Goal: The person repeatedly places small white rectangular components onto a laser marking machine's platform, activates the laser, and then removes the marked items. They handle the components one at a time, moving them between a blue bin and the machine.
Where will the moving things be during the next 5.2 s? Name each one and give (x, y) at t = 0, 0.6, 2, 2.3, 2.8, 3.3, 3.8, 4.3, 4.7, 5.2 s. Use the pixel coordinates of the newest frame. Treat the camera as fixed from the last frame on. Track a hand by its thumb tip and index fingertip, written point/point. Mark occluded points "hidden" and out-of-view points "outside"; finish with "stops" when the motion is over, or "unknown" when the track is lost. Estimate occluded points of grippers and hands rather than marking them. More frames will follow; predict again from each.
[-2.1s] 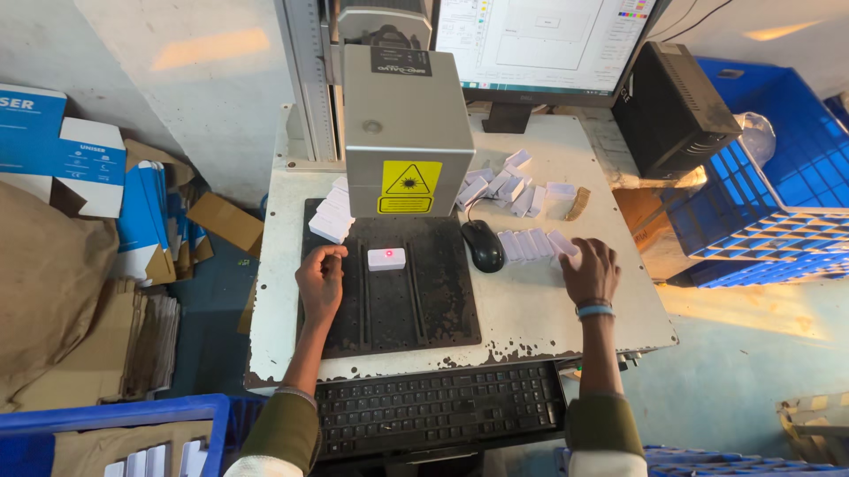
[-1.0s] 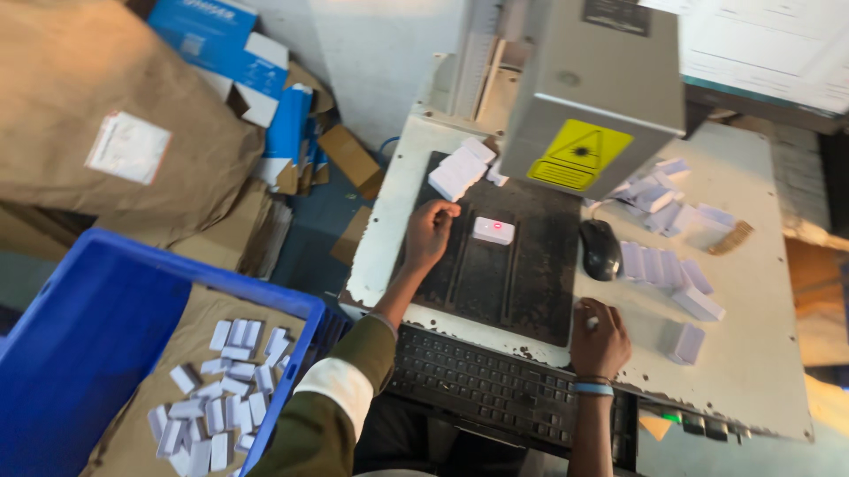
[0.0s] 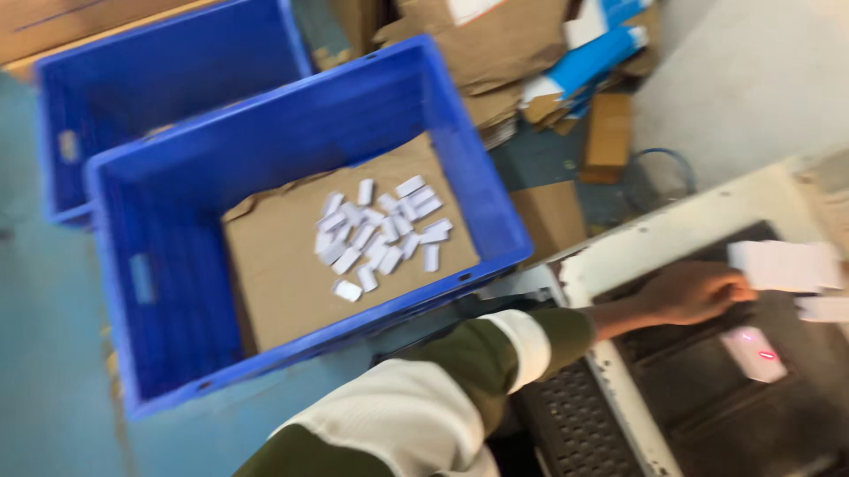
small white rectangular plastic casing: (753, 354) (753, 354) (753, 354) (753, 354) (753, 354) (738, 345) (765, 310) (776, 295) (785, 284) (785, 284)
small white rectangular plastic casing: outside outside outside outside outside outside outside outside (754, 414) (718, 347)
left hand: (751, 290)/(764, 290) (694, 276)/(700, 280) (688, 272)/(696, 278) (689, 271)/(696, 277) (680, 274)/(691, 286) (690, 331)/(732, 306) (725, 302)/(749, 291) (736, 314)/(746, 306) (681, 306)/(703, 292) (671, 347)/(705, 308)

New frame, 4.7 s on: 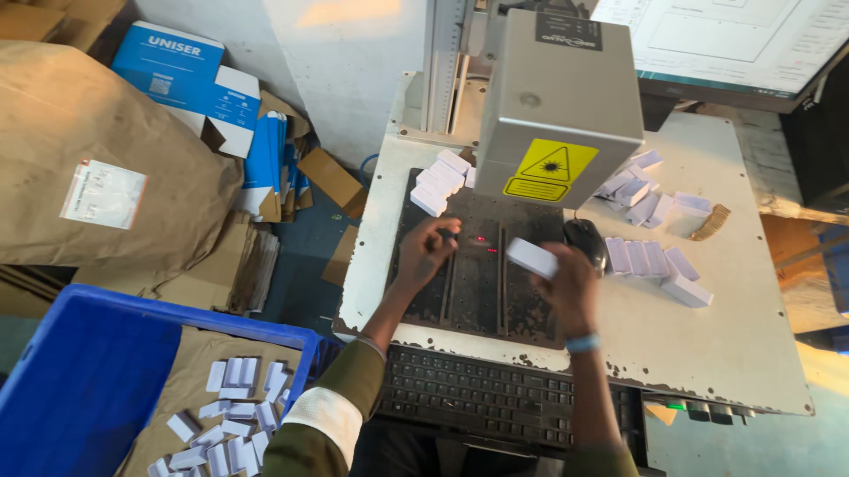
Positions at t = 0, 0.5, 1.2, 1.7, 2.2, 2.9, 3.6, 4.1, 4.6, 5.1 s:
small white rectangular plastic casing: (532, 258) (484, 246) (482, 244) stops
left hand: (456, 240)/(455, 220) (479, 266)/(468, 226) (476, 262)/(466, 230) (474, 260)/(465, 231) (471, 258)/(465, 230) (470, 256)/(464, 229) (470, 257)/(464, 229) (460, 233)/(454, 219) (419, 214)/(429, 216) (423, 211)/(432, 214)
right hand: (567, 257)/(549, 253) (503, 234)/(506, 230) (493, 261)/(501, 234) (493, 260)/(503, 235) (495, 256)/(503, 234) (495, 256)/(503, 233) (496, 256)/(503, 233) (533, 291)/(544, 280) (528, 420)/(539, 409) (550, 391)/(566, 380)

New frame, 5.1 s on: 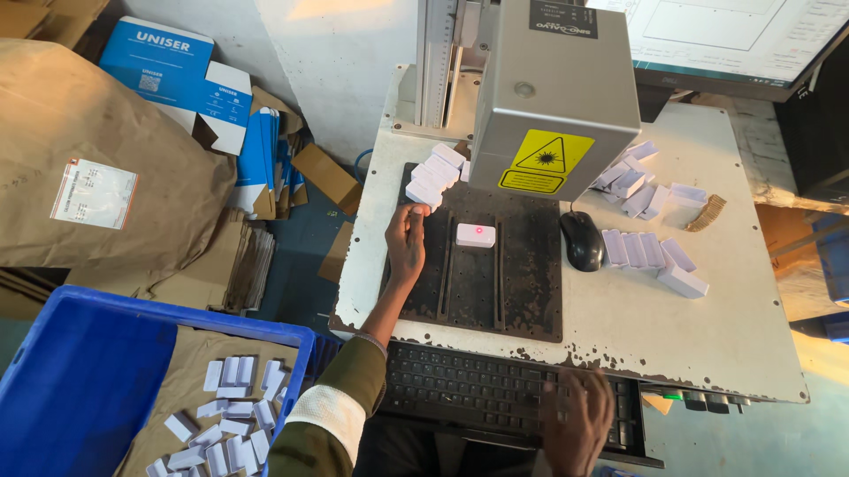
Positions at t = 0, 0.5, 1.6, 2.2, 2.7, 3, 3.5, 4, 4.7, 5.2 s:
left hand: (418, 206)/(427, 209) (423, 204)/(430, 203) (434, 209)/(433, 206) (428, 217)/(433, 206) (427, 218)/(432, 208) (428, 218)/(432, 209) (423, 223)/(432, 210) (418, 227)/(433, 213) (436, 223)/(440, 210) (437, 224)/(442, 211)
right hand: (548, 384)/(564, 372) (552, 362)/(574, 345) stops

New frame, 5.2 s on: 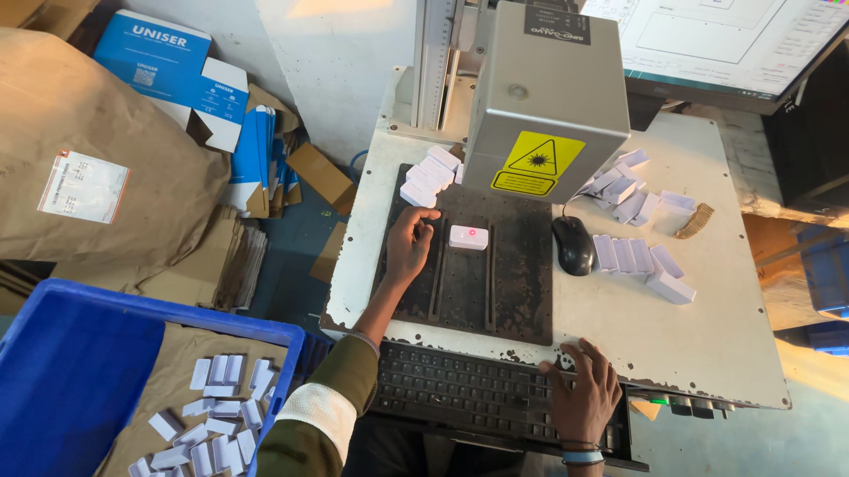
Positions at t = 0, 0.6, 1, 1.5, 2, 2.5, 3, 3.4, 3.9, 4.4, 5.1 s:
left hand: (431, 226)/(436, 213) (435, 223)/(437, 209) (433, 219)/(438, 209) (431, 232)/(447, 222) (428, 233)/(448, 223) (433, 235)/(450, 232) (434, 236)/(450, 225) (433, 234)/(448, 221) (427, 230)/(440, 230) (423, 226)/(433, 231) (423, 223)/(437, 224)

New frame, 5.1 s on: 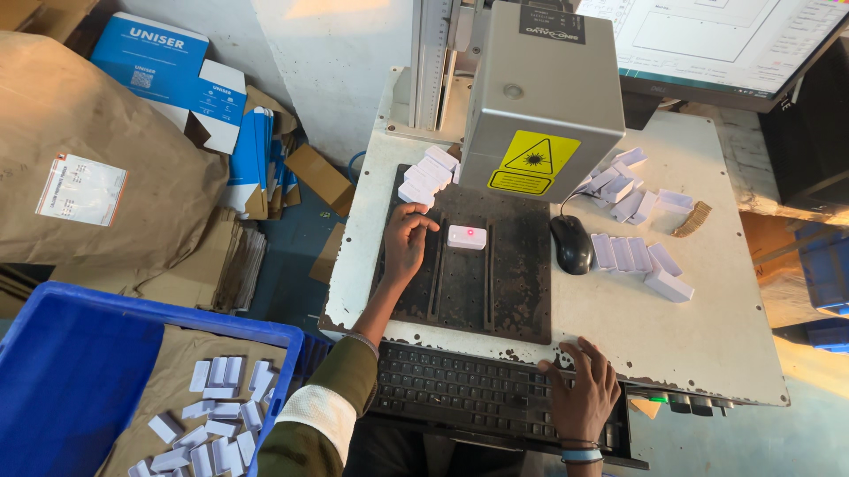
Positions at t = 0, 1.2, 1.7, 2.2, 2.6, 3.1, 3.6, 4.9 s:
small white rectangular plastic casing: (467, 237) (467, 237) (467, 237) (467, 237) (467, 237) (467, 237) (467, 237) (454, 187)
left hand: (421, 223)/(435, 225) (424, 228)/(438, 222) (436, 238)/(445, 212) (438, 241)/(448, 217) (445, 248)/(443, 201) (451, 252)/(446, 201) (460, 245)/(452, 196) (425, 206)/(427, 201)
right hand: (539, 364)/(563, 346) (538, 364)/(562, 346) (538, 363)/(561, 346) (538, 363)/(561, 346) (537, 363)/(561, 346) (538, 363)/(562, 346) (537, 363)/(560, 345) (648, 298)/(668, 279)

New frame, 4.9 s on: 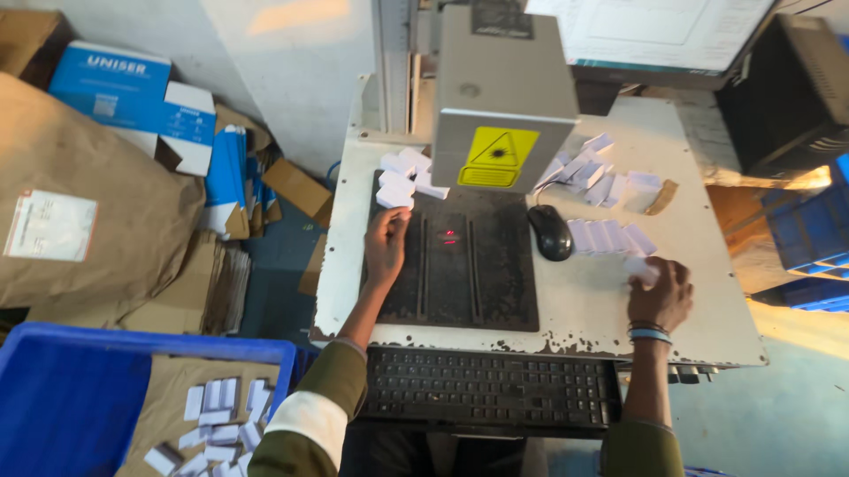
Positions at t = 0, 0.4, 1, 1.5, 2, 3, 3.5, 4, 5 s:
small white rectangular plastic casing: (642, 270) (608, 238) (452, 238) stops
small white rectangular plastic casing: (639, 240) (655, 230) stops
left hand: (406, 209)/(407, 204) (407, 226)/(413, 209) (433, 244)/(431, 225) (422, 236)/(424, 221) (426, 244)/(427, 226) (436, 252)/(431, 230) (433, 239)/(424, 219) (395, 213)/(402, 215) (397, 208)/(404, 210)
right hand: (630, 278)/(647, 257) (600, 241)/(607, 219) (458, 239)/(462, 217) (462, 254)/(466, 225) (460, 253)/(466, 224) (460, 252)/(465, 224) (487, 264)/(498, 245) (514, 406)/(524, 393) (540, 357)/(577, 340)

